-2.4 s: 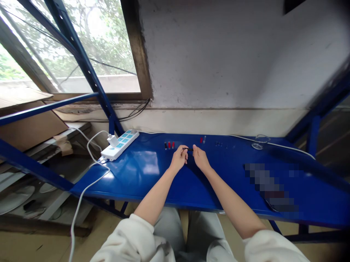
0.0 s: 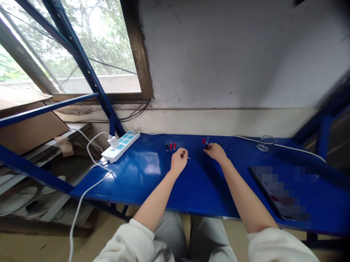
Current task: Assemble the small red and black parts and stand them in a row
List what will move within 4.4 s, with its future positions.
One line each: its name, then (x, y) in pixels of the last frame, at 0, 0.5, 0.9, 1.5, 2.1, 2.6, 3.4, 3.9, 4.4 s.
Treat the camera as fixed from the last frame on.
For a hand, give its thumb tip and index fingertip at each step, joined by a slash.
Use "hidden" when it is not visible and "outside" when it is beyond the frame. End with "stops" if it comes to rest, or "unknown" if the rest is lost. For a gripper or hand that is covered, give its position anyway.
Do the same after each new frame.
small red sleeve: (175, 146) (175, 146) (175, 146) (175, 146) (175, 146) (180, 148) (188, 152) (189, 155) (188, 152)
left hand: (187, 152)/(188, 154) (188, 154)/(189, 156) (188, 154)/(189, 157) (188, 155)/(189, 157) (188, 157)/(189, 151) (183, 151)/(181, 142) (188, 157)/(187, 145) (189, 153)/(185, 152) (183, 148)/(184, 156)
right hand: (205, 151)/(207, 151) (204, 148)/(206, 149) (203, 146)/(205, 148) (207, 147)/(208, 147) (207, 149)/(210, 149) (200, 151)/(202, 157) (193, 151)/(189, 149) (192, 151)/(191, 157) (196, 148)/(197, 157)

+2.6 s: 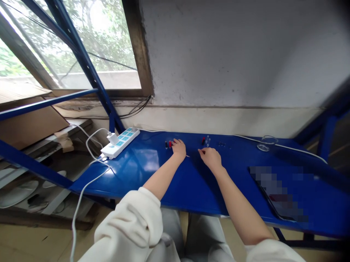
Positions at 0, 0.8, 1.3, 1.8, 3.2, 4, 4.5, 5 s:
small red sleeve: (179, 146) (187, 150) (188, 153) (187, 150) (189, 152) (207, 146) (204, 145) (203, 145)
left hand: (183, 148)/(180, 140) (187, 154)/(186, 143) (188, 151)/(184, 150) (182, 145)/(183, 154) (184, 149)/(185, 151) (187, 157)/(190, 157) (187, 156)/(189, 157) (182, 151)/(181, 145)
right hand: (199, 150)/(201, 156) (192, 149)/(188, 147) (191, 149)/(190, 155) (195, 146)/(196, 155) (188, 154)/(188, 154) (204, 147)/(206, 150) (205, 147)/(206, 150) (207, 148)/(208, 150)

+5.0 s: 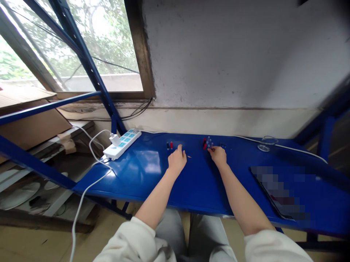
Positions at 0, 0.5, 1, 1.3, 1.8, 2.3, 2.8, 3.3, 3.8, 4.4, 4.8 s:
small red sleeve: (172, 146) (181, 147) (191, 150) (191, 149) (181, 147) (189, 153) (207, 150) stops
small black sleeve: (168, 146) (168, 146) (168, 146) (168, 146) (168, 146) (168, 146) (168, 146) (168, 146) (168, 146) (176, 141) (182, 139)
small clear tube: hidden hidden hidden hidden (189, 148) (191, 149) (209, 148) (211, 149) (211, 152) hidden hidden
left hand: (184, 152)/(182, 145) (176, 149)/(171, 139) (186, 149)/(188, 148) (188, 149)/(189, 148) (179, 144)/(180, 147) (189, 149)/(190, 151) (190, 153)/(192, 152) (189, 154)/(192, 152) (174, 151)/(176, 147) (168, 146)/(169, 143) (179, 137)/(182, 137)
right hand: (209, 149)/(209, 151) (208, 151)/(210, 155) (196, 147)/(197, 157) (196, 147)/(196, 155) (194, 150)/(194, 150) (189, 155)/(189, 156) (205, 153)/(207, 154) (206, 152)/(209, 154) (210, 154)/(214, 156) (199, 152)/(203, 156) (198, 140)/(197, 150)

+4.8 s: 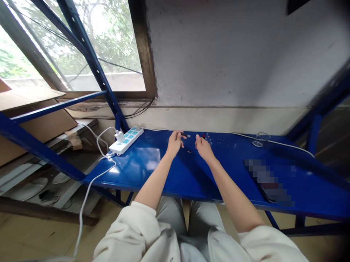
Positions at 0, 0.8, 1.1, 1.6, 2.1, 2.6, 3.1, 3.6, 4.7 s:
small black sleeve: (182, 135) (189, 139) (190, 141) (189, 143) (188, 141) (186, 139) (181, 137) (192, 140) hidden
small clear tube: hidden hidden hidden hidden (196, 142) (192, 140) (188, 142) (214, 141) (210, 151)
left hand: (180, 133)/(182, 133) (186, 139)/(189, 140) (185, 138)/(187, 146) (185, 137)/(184, 149) (190, 143)/(190, 140) (183, 137)/(184, 142) (184, 138)/(184, 138) (199, 142)/(197, 141) (204, 151)/(206, 147)
right hand: (197, 136)/(196, 145) (197, 139)/(196, 146) (196, 139)/(196, 147) (196, 142)/(196, 146) (201, 138)/(199, 149) (198, 140)/(195, 143) (190, 145)/(189, 143) (210, 144)/(211, 145) (210, 153)/(211, 153)

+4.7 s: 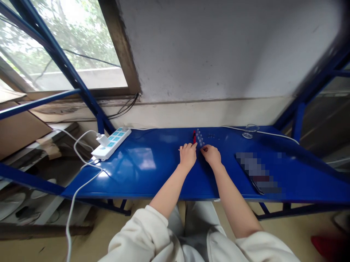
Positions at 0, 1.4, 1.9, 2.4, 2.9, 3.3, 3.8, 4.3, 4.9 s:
small black sleeve: hidden (171, 141) (172, 143) (178, 145) (179, 145) (178, 144) (160, 140) stops
small clear tube: (202, 147) (182, 143) (183, 143) (183, 145) hidden hidden hidden hidden hidden
left hand: (195, 149)/(197, 143) (173, 142)/(173, 140) (174, 142)/(174, 140) (180, 145)/(182, 138) (181, 146)/(182, 143) (182, 146)/(181, 146) (163, 143)/(162, 143) (161, 146)/(159, 146) (186, 144)/(184, 140)
right hand: (202, 149)/(202, 149) (184, 147)/(184, 148) (184, 148)/(185, 147) (184, 147)/(185, 147) (184, 147)/(184, 148) (182, 147)/(183, 147) (181, 148)/(180, 149) (192, 134)/(191, 134) (207, 147)/(205, 146)

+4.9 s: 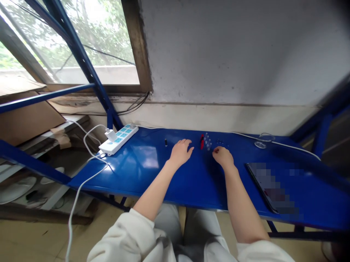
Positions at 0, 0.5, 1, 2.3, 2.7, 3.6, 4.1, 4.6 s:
small red sleeve: (202, 146) (202, 146) (199, 146) (201, 145) (196, 148) (185, 137) (169, 141) (169, 142)
left hand: (193, 148)/(192, 143) (200, 152)/(203, 147) (194, 148)/(196, 149) (198, 152)/(201, 142) (193, 146)/(193, 141) (184, 136)/(185, 136) (170, 139)/(170, 139) (170, 140)/(169, 139)
right hand: (214, 153)/(213, 152) (208, 152)/(210, 150) (208, 150)/(209, 150) (202, 150)/(204, 152) (198, 152)/(199, 153) (195, 152)/(193, 151) stops

